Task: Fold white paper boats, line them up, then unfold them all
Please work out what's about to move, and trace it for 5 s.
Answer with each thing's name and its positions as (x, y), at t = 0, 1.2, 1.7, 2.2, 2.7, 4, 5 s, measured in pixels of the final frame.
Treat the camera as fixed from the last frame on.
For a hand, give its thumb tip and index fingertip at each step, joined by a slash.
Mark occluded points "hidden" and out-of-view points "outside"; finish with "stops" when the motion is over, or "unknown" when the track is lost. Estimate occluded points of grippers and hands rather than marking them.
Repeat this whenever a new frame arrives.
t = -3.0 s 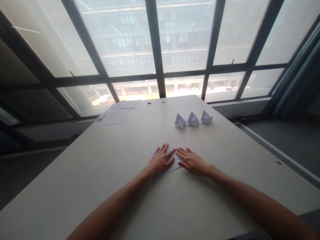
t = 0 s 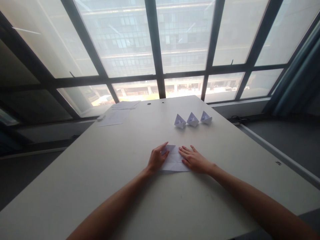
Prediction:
white folded paper: (174, 159) (178, 161) (179, 163) (181, 165) (180, 166) (180, 161) (180, 161)
left hand: (168, 151)/(169, 141) (175, 164)/(180, 163) (176, 163)/(177, 169) unknown

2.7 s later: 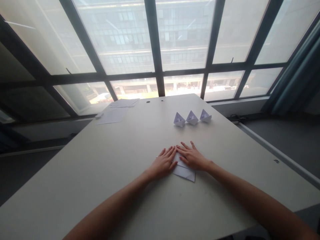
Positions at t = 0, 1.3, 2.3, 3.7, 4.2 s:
left hand: (178, 162)/(179, 149) (177, 163)/(180, 154) (176, 161)/(178, 162) (178, 174)/(181, 155) (178, 172)/(181, 154)
right hand: (180, 158)/(175, 148) (183, 153)/(181, 145) (180, 156)/(178, 156) (186, 164)/(177, 158) (188, 170)/(178, 157)

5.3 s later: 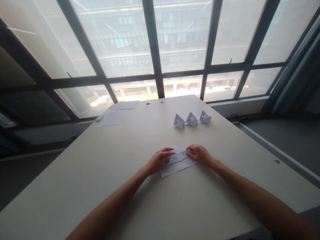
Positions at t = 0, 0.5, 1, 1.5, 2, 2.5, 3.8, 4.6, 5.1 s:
white folded paper: (178, 161) (178, 158) (179, 156) (176, 155) (175, 154) (177, 153) (176, 151) (178, 152) (179, 157)
left hand: (169, 158)/(176, 154) (180, 172)/(182, 155) (178, 169)/(179, 154) (171, 162)/(167, 149) (168, 157)/(161, 146) (173, 161)/(176, 151) (171, 155)/(172, 152) (165, 147)/(165, 149) (171, 156)/(173, 150)
right hand: (188, 154)/(187, 152) (182, 158)/(177, 150) (182, 158)/(184, 146) (185, 155)/(187, 144) (185, 155)/(187, 144) (185, 155)/(187, 144) (186, 152)/(184, 153) (190, 143)/(190, 145) (189, 149)/(189, 147)

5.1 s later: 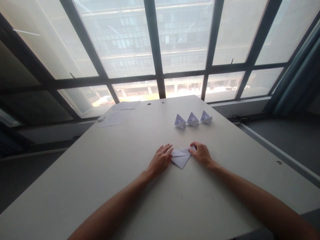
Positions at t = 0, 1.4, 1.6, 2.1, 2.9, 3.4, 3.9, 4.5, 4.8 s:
white folded paper: (180, 157) (179, 156) (179, 156) (179, 155) (178, 157) (178, 157) (175, 156) (175, 154) (172, 156)
left hand: (171, 156)/(174, 150) (171, 159)/(168, 149) (170, 158)/(166, 148) (169, 156)/(166, 147) (179, 165)/(179, 151) (180, 165)/(181, 152) (171, 155)/(169, 148) (176, 159)/(178, 155) (173, 156)/(173, 156)
right hand: (190, 149)/(190, 147) (187, 156)/(187, 145) (189, 154)/(187, 145) (192, 151)/(191, 146) (180, 167)/(177, 151) (181, 160)/(179, 149) (186, 156)/(180, 152) (182, 158)/(180, 159) (180, 161)/(176, 163)

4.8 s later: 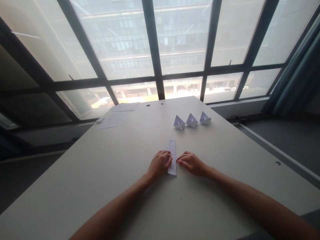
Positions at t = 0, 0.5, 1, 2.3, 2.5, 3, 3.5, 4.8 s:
white folded paper: (171, 158) (173, 159) (175, 155) (176, 151) (173, 154) (174, 152) (176, 155) (178, 162)
left hand: (172, 158)/(173, 158) (176, 167)/(175, 160) (174, 164)/(172, 161) (169, 153)/(172, 146) (167, 152)/(169, 146) (167, 154)/(170, 147) (168, 155)/(172, 150) (173, 156)/(171, 156)
right hand: (179, 162)/(176, 165) (181, 159)/(177, 157) (181, 162)/(177, 158) (175, 154)/(176, 160) (179, 151)/(177, 154) (186, 151)/(178, 145) (185, 151)/(178, 148) (180, 158)/(173, 157)

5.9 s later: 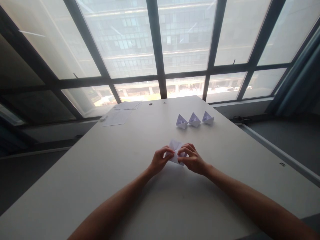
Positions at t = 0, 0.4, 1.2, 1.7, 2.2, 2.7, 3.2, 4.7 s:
white folded paper: (175, 153) (180, 158) (175, 151) (175, 146) (180, 141) (177, 146) (176, 153) (180, 157)
left hand: (174, 155)/(174, 154) (178, 161)/(181, 154) (173, 154)/(171, 142) (166, 147)/(166, 139) (172, 153)/(172, 143) (174, 152)/(173, 151) (173, 156)/(174, 155) (171, 164)/(185, 167)
right hand: (181, 158)/(179, 163) (184, 154)/(184, 155) (185, 149)/(182, 148) (188, 143)/(188, 150) (189, 143)/(188, 150) (179, 157)/(178, 154) (187, 150)/(185, 145) (183, 160)/(183, 161)

